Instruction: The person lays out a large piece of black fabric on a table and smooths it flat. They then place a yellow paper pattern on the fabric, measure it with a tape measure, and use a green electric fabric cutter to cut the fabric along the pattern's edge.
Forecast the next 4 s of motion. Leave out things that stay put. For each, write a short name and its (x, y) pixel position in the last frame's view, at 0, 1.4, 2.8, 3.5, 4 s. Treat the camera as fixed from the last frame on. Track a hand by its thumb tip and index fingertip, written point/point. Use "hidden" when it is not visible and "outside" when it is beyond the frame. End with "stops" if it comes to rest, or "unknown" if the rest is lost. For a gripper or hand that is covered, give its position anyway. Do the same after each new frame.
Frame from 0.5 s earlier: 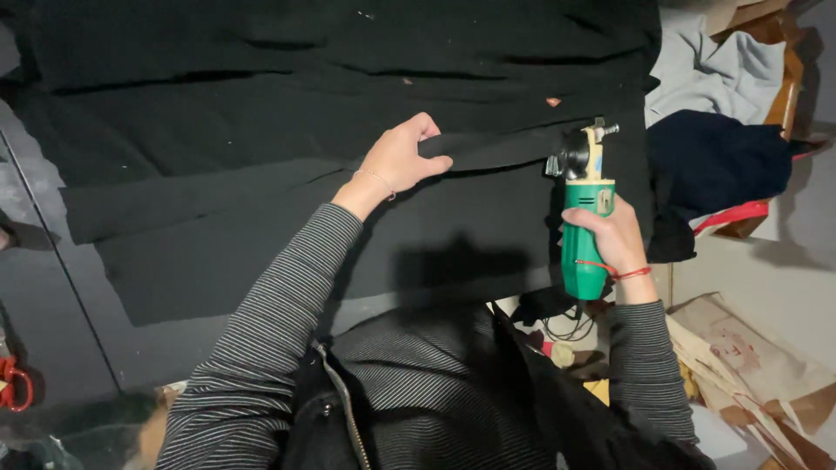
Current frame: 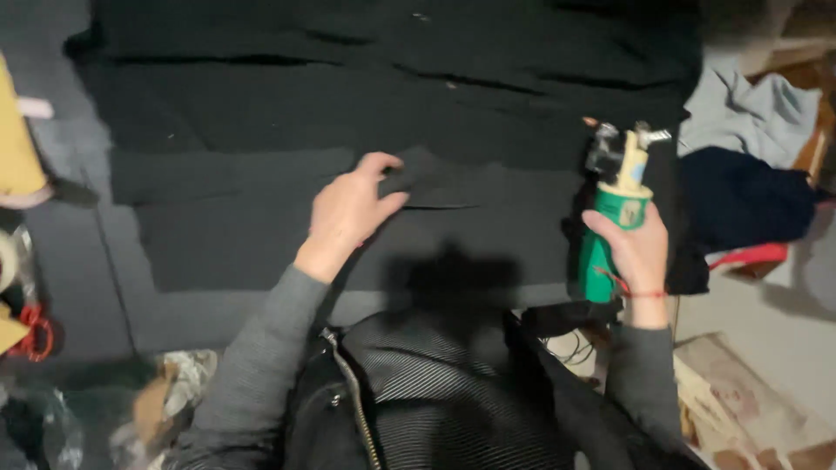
green electric fabric cutter: (618, 219) hidden (519, 320) stops
narrow black fabric strip: (307, 176) outside hidden hidden hidden
shaped black fabric panel: (379, 251) (379, 251) (354, 262) (278, 279) (274, 267)
left hand: (400, 201)/(382, 167) outside (204, 298)/(182, 277) (252, 283)/(236, 263) (288, 292)/(264, 261)
right hand: (592, 216)/(617, 205) (608, 230)/(655, 225) (509, 243)/(517, 230) (327, 277)/(315, 262) (332, 287)/(318, 243)

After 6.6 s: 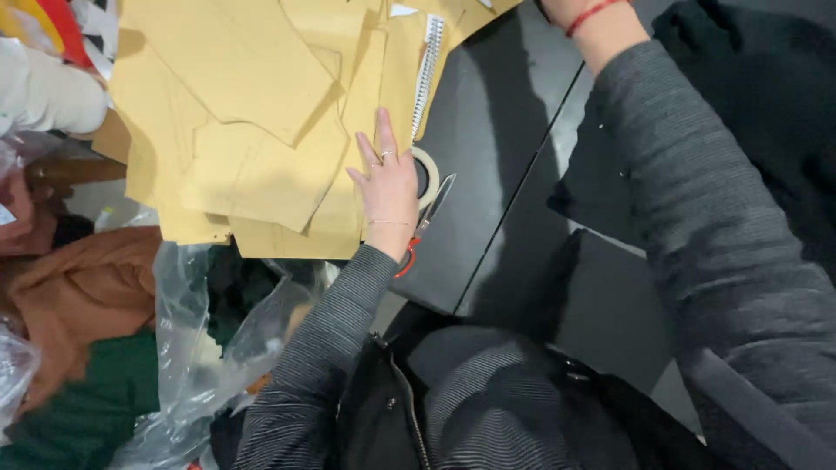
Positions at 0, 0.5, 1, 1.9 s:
roll of masking tape: (418, 179) (418, 179) (430, 173) (554, 411)
left hand: (400, 173)/(398, 156) (403, 180)/(422, 144) (441, 200)/(431, 198) (519, 383)/(532, 383)

